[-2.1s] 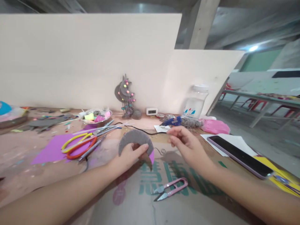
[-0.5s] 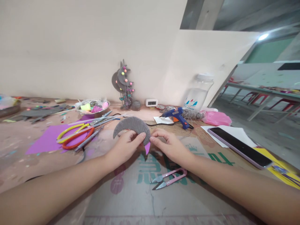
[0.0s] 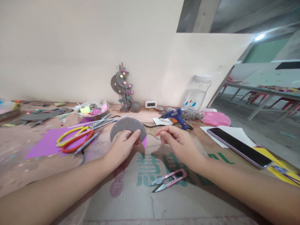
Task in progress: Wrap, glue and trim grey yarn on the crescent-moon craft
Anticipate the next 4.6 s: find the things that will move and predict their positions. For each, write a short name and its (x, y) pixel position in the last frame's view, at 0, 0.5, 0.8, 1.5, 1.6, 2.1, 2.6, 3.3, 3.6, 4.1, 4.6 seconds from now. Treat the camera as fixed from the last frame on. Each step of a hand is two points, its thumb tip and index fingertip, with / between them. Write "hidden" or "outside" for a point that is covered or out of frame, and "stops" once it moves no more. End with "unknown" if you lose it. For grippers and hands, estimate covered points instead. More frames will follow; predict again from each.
grey yarn-wrapped crescent moon: (129, 124) (133, 125) (133, 126) (137, 124) (139, 125) (136, 124) (133, 124) (134, 125) (134, 125) (130, 126) (130, 125)
blue hot glue gun: (176, 116) (176, 116) (176, 116) (176, 116) (176, 116) (176, 116) (175, 116) (174, 116) (182, 112) (178, 128) (176, 142)
strand of grey yarn: (154, 136) (149, 145) (149, 145) (151, 139) (150, 141) (143, 143) (148, 144) stops
left hand: (141, 129)/(139, 144) (143, 131)/(139, 146) (141, 129)/(139, 146) (145, 134)/(139, 141) (145, 135)/(141, 141) (146, 133)/(147, 132) (141, 130)/(137, 140) (142, 132)/(137, 142) (142, 132)/(137, 143) (141, 133)/(138, 142) (141, 132)/(138, 140)
right hand: (162, 131)/(157, 137) (150, 146)/(151, 152) (153, 146)/(153, 148) (151, 139)/(155, 144) (151, 141)/(154, 144) (151, 145)/(148, 145) (178, 119)/(182, 121) (175, 123)/(176, 117) (179, 118)/(180, 117) (171, 134)/(173, 136) (168, 149)/(171, 146)

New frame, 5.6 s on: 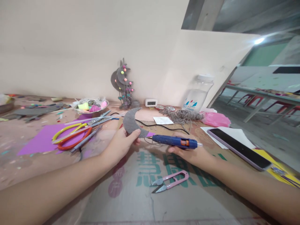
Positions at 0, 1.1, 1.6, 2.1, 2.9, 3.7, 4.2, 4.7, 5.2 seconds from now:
grey yarn-wrapped crescent moon: (130, 122) (130, 121) (130, 121) (130, 121) (131, 122) (133, 123) (132, 122) (131, 123) (136, 127)
blue hot glue gun: (176, 142) (175, 142) (175, 142) (176, 141) (177, 139) (184, 115) (184, 117) stops
strand of grey yarn: (149, 142) (149, 142) (149, 142) (149, 142) (149, 142) (149, 142) (149, 142) (149, 145) (154, 136)
left hand: (144, 129)/(140, 136) (143, 130)/(140, 138) (143, 130)/(140, 138) (142, 131)/(139, 137) (144, 131)/(140, 138) (145, 131)/(140, 141) (145, 131)/(140, 140) (142, 130)/(141, 136) (144, 131)/(139, 120)
right hand: (167, 148)/(173, 147) (167, 149)/(175, 149) (167, 149)/(174, 148) (168, 147)/(170, 145) (169, 144)/(169, 140) (181, 118)/(183, 120) (185, 113)/(185, 107) (153, 150)/(153, 153) (160, 139)/(160, 143)

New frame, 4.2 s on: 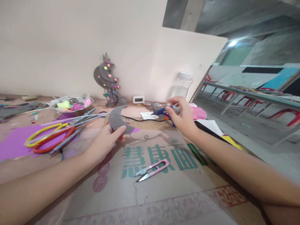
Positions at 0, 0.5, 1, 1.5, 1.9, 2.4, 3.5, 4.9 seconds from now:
grey yarn-wrapped crescent moon: (116, 119) (116, 120) (121, 123) (119, 120) (122, 121) (122, 120) (125, 122) (123, 120)
strand of grey yarn: (146, 137) (132, 139) (138, 130) (132, 142) (138, 131) (146, 128) (140, 137) (143, 133)
left hand: (129, 126)/(125, 136) (127, 126)/(126, 132) (128, 127)/(124, 116) (127, 134)/(127, 125) (132, 136)/(128, 130) (132, 136)/(126, 130) (136, 140)/(128, 134) (123, 125)/(126, 134)
right hand: (166, 108)/(166, 102) (137, 144)/(138, 147) (144, 133)/(145, 137) (139, 149)/(140, 150) (147, 128)/(143, 132) (155, 123)/(152, 127) (143, 136)/(140, 135) (149, 127)/(150, 133)

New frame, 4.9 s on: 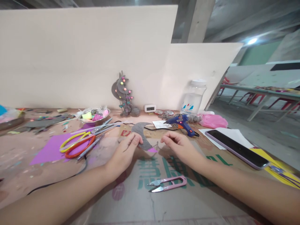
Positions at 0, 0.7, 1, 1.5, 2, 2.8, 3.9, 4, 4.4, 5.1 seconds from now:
left hand: (138, 136)/(141, 145) (149, 151)/(142, 143) (150, 152)/(142, 146) (150, 152)/(141, 147) (139, 137)/(141, 146) (138, 137)/(140, 147) (150, 151)/(144, 140) (150, 152)/(144, 140) (149, 152)/(144, 141) (145, 144)/(145, 142)
right hand: (163, 138)/(164, 144) (159, 144)/(155, 140) (158, 146)/(155, 142) (159, 145)/(156, 142) (164, 137)/(168, 141) (159, 146)/(164, 150) (162, 140)/(163, 147) (161, 141)/(159, 141) (157, 148)/(154, 150) (157, 146)/(155, 149)

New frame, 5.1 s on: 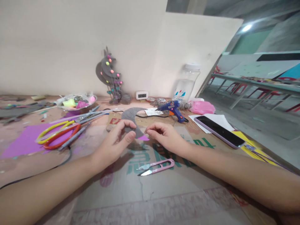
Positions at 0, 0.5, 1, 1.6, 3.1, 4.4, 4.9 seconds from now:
grey yarn-wrapped crescent moon: (129, 117) (124, 114) (127, 116) (130, 121) (132, 121) (131, 118) (130, 116)
left hand: (135, 130)/(135, 128) (126, 123)/(131, 124) (132, 124)/(124, 107) (137, 124)/(138, 118) (139, 135)/(135, 129) (133, 127)/(133, 128) (131, 124)/(130, 118)
right hand: (147, 132)/(146, 135) (147, 131)/(148, 136) (146, 134)/(145, 138) (145, 137)/(143, 136) (146, 132)/(148, 135) (151, 124)/(149, 123) (146, 133)/(146, 136)

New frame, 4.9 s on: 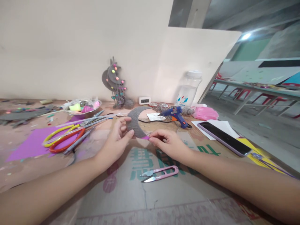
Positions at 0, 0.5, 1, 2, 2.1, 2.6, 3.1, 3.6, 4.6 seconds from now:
grey yarn-wrapped crescent moon: (133, 121) (125, 130) (127, 125) (124, 124) (124, 124) (126, 123) (121, 121) stops
blue hot glue gun: (175, 114) (175, 114) (175, 114) (175, 114) (175, 114) (180, 108) (166, 136) (163, 141) (162, 141)
strand of grey yarn: (148, 137) (149, 155) (149, 155) hidden hidden hidden hidden hidden hidden
left hand: (135, 129)/(134, 122) (132, 131)/(131, 132) unknown
right hand: (149, 139)/(149, 141) (142, 132)/(142, 138) (139, 129)/(143, 134) (187, 113)/(188, 108) (181, 116)/(182, 112) (171, 113)/(172, 116) (158, 144)/(160, 144) (155, 149)/(161, 147) (154, 149)/(158, 148)

